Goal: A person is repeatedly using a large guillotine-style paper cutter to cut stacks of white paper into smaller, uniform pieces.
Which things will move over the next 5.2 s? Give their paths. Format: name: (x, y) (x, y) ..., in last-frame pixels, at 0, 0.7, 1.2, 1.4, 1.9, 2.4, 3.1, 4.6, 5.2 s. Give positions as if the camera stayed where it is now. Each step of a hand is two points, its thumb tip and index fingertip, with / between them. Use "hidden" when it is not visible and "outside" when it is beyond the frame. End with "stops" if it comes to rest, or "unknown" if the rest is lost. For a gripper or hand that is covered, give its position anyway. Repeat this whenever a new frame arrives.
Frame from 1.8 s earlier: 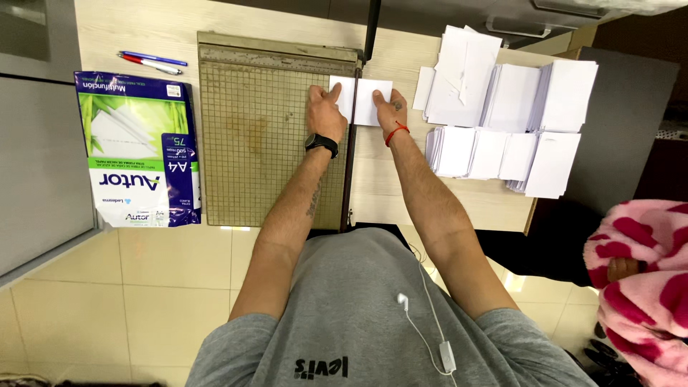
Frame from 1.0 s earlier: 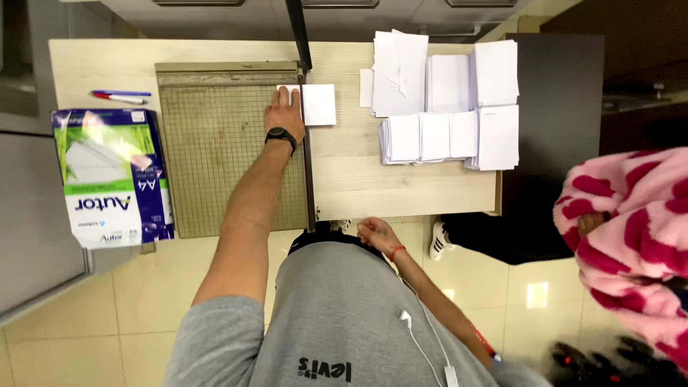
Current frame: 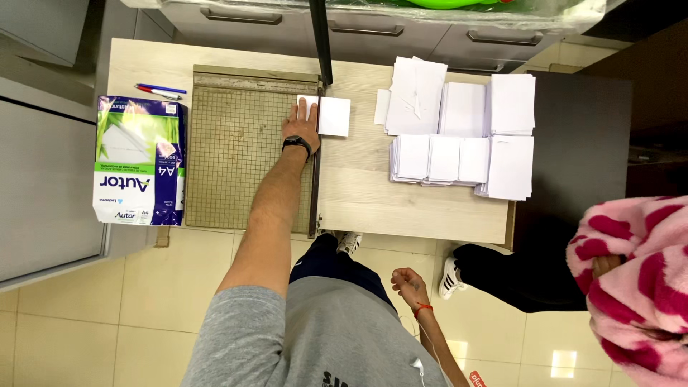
black paper cutter blade arm: (320, 34) (320, 34) (320, 34) (320, 34) (320, 34) outside (330, 186) (297, 160) outside
left hand: (309, 132)/(314, 104) (310, 134)/(316, 107) (315, 135)/(322, 111) (318, 139)/(324, 113) (320, 137)/(321, 110) (319, 135)/(320, 109) (323, 135)/(325, 113) (323, 137)/(326, 112) (319, 127)/(324, 105)
right hand: (393, 272)/(392, 272) (374, 260)/(374, 261) (338, 238)/(340, 239) (342, 205)/(344, 206) outside outside (298, 272)/(310, 273) (265, 231)/(282, 222) outside

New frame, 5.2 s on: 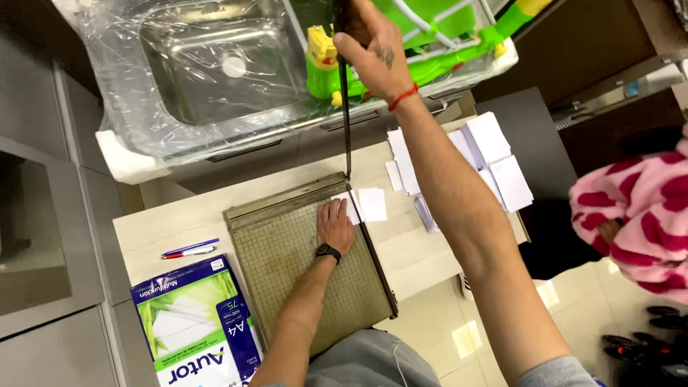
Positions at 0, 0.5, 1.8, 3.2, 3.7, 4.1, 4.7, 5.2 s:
black paper cutter blade arm: (344, 81) (357, 176) stops
small white paper stack: (346, 207) (349, 207) (406, 254) (424, 276) (437, 270) (438, 260) (437, 261) (441, 216)
small cut white paper pieces: (372, 204) (372, 204) (430, 260) (411, 270) (419, 266) (419, 257) (418, 258) (419, 213)
left hand: (350, 217)/(346, 197) (349, 224)/(346, 202) (417, 279)/(393, 250) (423, 287)/(423, 283) (421, 273)/(418, 267) (415, 261)/(421, 253) (417, 258)/(416, 256) (419, 221)/(410, 217)
right hand: (336, 38)/outside (376, 160)/(376, 158) (440, 260)/(440, 263) (419, 272)/(418, 275) (428, 266)/(425, 265) (431, 255)/(425, 251) (428, 252)/(424, 253) (452, 257)/(449, 249)

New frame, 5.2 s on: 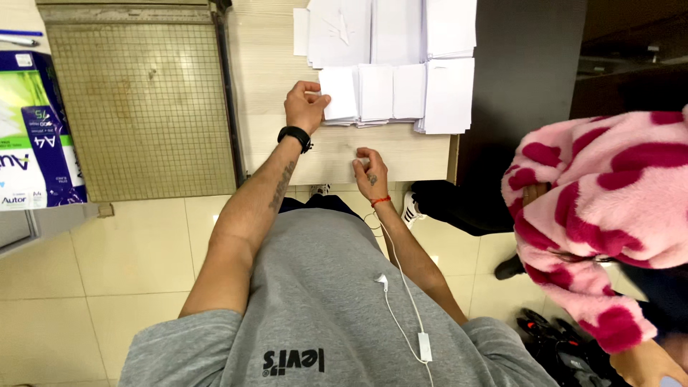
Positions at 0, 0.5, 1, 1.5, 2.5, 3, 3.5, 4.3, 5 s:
small white paper stack: (339, 92) (341, 89) (353, 91) stops
bunch of white paper sheets: (450, 27) (450, 27) (450, 27) (450, 27) (463, 21) (349, 75) (327, 94) (322, 89) (322, 83)
left hand: (327, 99)/(319, 90) (335, 96)/(324, 86) (324, 116)/(312, 100) (321, 168)/(318, 157) (324, 152)/(320, 146) (363, 107)/(356, 80) (348, 118)/(350, 97) (345, 116)/(341, 88) (339, 111)/(344, 82)
right hand: (356, 159)/(358, 149) (357, 168)/(356, 162) (362, 169)/(361, 179) (446, 107)/(438, 119) (481, 49)/(482, 56) (366, 115)/(372, 120) (333, 138)/(349, 140) (331, 126)/(343, 137) (330, 126)/(326, 118)

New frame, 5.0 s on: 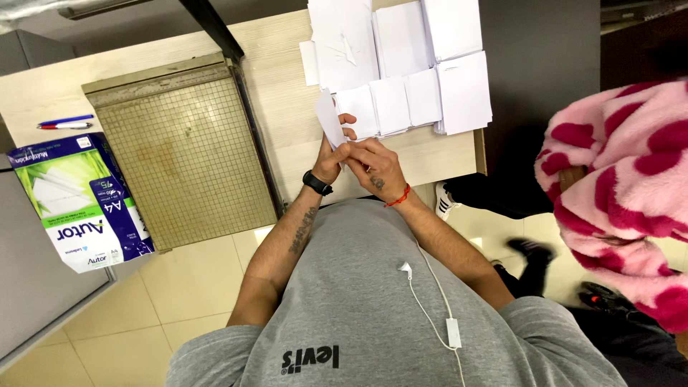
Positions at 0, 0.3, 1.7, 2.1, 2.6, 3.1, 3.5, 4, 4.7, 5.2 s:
bunch of white paper sheets: (330, 121) (330, 114) (347, 112) (337, 116) (330, 119) (325, 118) (319, 121) (314, 131) (330, 111) (332, 106)
left hand: (351, 141)/(350, 110) (351, 138)/(352, 112) (363, 135)/(354, 110) (356, 137)/(346, 113) (349, 136)/(341, 114) (342, 135)/(338, 112) (334, 138)/(326, 110) (328, 144)/(314, 112) (346, 125)/(344, 99) (348, 118)/(352, 93)
right hand: (345, 154)/(339, 149) (344, 159)/(345, 143) (427, 43)/(444, 34) (419, 44)/(442, 35) (435, 40)/(441, 38) (437, 47)/(435, 39) (433, 46)/(437, 14) (446, 38)/(439, 32) (405, 76)/(403, 71) (349, 118)/(342, 111)

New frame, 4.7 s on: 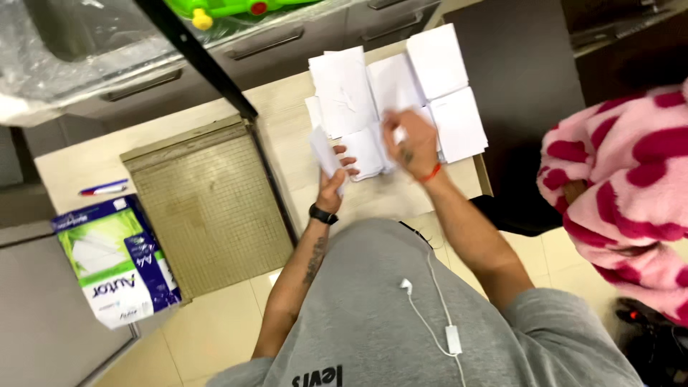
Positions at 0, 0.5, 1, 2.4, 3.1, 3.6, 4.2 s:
bunch of white paper sheets: (326, 155) (327, 150) (323, 157) (315, 150) (314, 181) (244, 232) (233, 233)
left hand: (342, 166)/(338, 143) (343, 159)/(345, 137) (338, 167)/(338, 146) (339, 165)/(335, 143) (297, 194)/(298, 187) (231, 243)/(229, 238) (217, 240)/(214, 231)
right hand: (389, 119)/(386, 115) (343, 160)/(336, 154) (404, 96)/(406, 89) (328, 151)/(319, 158) (332, 175)/(334, 172) (265, 223)/(259, 220) (249, 224)/(248, 220)

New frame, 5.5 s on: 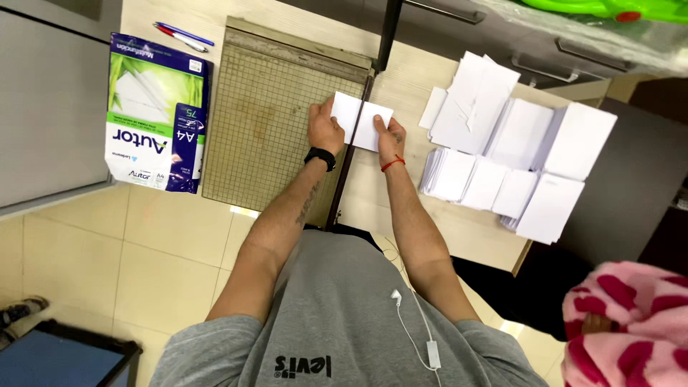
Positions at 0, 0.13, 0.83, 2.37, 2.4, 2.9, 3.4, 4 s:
black paper cutter blade arm: (388, 32) (388, 32) (388, 32) (388, 32) (388, 32) (388, 32) outside (359, 182)
bunch of white paper sheets: (361, 121) (362, 119) (359, 113) (375, 106) stops
left hand: (333, 115)/(332, 95) (333, 114)/(330, 94) (331, 109)/(331, 89) (360, 114)/(366, 89) stops
right hand: (374, 112)/(372, 115) (375, 110)/(374, 115) (374, 102)/(371, 107) (346, 199)/(346, 199) (345, 198)/(347, 197) outside outside (299, 270)/(308, 289)

